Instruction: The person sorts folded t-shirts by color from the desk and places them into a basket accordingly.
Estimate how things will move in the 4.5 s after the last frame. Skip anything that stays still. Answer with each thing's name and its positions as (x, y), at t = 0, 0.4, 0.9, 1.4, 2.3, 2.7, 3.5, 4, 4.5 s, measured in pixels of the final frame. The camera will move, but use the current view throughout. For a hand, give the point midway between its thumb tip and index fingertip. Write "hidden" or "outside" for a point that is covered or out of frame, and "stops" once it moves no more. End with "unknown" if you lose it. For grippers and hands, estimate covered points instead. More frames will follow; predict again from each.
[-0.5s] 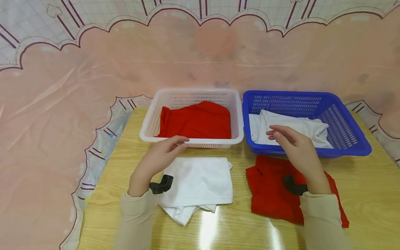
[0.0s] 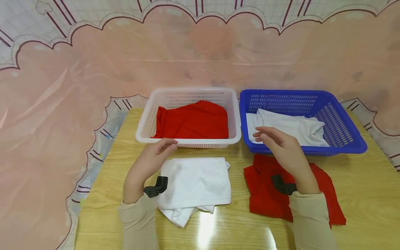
folded white t-shirt: (195, 186) (195, 186) (195, 186) (195, 186) (197, 185) (200, 179) (195, 177) (194, 180) (199, 178)
left hand: (173, 146) (170, 149) (164, 152) (160, 157) (170, 158) (168, 155) (172, 158) (175, 161) (184, 159)
right hand: (254, 132) (240, 143) (224, 153) (215, 156) (216, 164) (217, 151) (207, 165) (205, 165) (211, 163)

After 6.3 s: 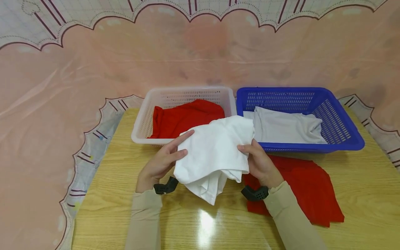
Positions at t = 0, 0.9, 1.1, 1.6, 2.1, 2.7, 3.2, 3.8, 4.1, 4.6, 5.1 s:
folded white t-shirt: (214, 153) (215, 145) (215, 144) (214, 141) (217, 133) (230, 123) (243, 119) (260, 115) (263, 117) (268, 118) (276, 118)
left hand: (186, 141) (182, 139) (182, 140) (180, 138) (185, 133) (193, 121) (207, 116) (226, 115) (234, 119) (239, 124) (247, 128)
right hand: (233, 141) (236, 134) (237, 133) (238, 131) (243, 124) (257, 116) (274, 112) (290, 110) (284, 112) (289, 111) (295, 110)

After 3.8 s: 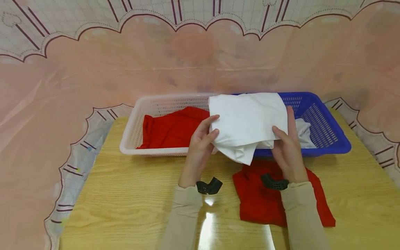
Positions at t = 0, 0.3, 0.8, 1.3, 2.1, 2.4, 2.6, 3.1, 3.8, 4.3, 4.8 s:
folded white t-shirt: (248, 123) (251, 125) (256, 126) (263, 125) (267, 123) (271, 121) (273, 119) (274, 118) (273, 118) (272, 121) (272, 124)
left hand: (214, 123) (221, 127) (227, 132) (236, 135) (242, 134) (245, 131) (247, 131) (251, 133) (254, 134) unknown
right hand: (277, 117) (272, 119) (277, 117) (283, 117) (287, 115) (289, 114) (291, 113) (290, 114) (288, 114) (289, 117) (289, 122)

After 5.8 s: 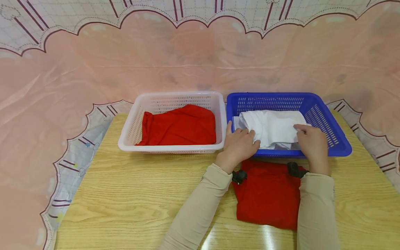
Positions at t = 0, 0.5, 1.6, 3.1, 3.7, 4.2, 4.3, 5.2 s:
left hand: (252, 136) (249, 138) (250, 143) (238, 157) (229, 174) (230, 183) stops
right hand: (294, 127) (300, 128) (298, 123) (305, 155) (304, 166) (310, 168) (313, 169) (307, 177)

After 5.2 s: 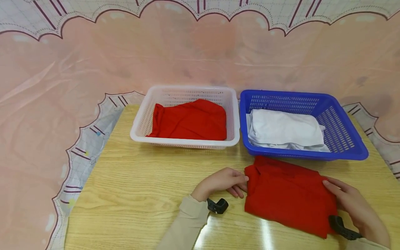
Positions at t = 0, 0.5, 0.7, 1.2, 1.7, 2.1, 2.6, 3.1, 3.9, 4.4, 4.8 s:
folded red t-shirt: (290, 195) (281, 193) (279, 192) (266, 193) (262, 194) (262, 191) (262, 186) (261, 177) (249, 157) (238, 147) (232, 136)
left hand: (244, 183) (247, 184) (249, 183) (244, 184) (242, 185) (238, 183) (235, 176) (233, 164) (217, 143) (208, 139) (199, 136)
right hand: (319, 179) (303, 174) (298, 174) (281, 176) (278, 179) (280, 178) (287, 176) (294, 171) (282, 169) (258, 154) (257, 141)

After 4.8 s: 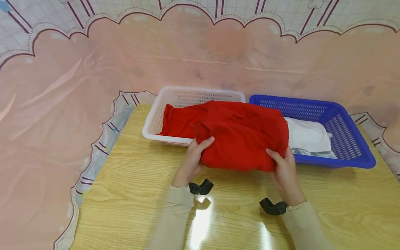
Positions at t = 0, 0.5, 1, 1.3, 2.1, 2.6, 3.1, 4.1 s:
folded red t-shirt: (242, 136) (240, 128) (236, 116) (230, 111) (209, 111) (207, 111) (205, 113) (201, 118)
left hand: (210, 135) (209, 134) (199, 118) (189, 112) (172, 110) (177, 114) (175, 115) (173, 119)
right hand: (265, 142) (266, 130) (261, 121) (255, 116) (233, 111) (232, 110) (223, 115) (218, 125)

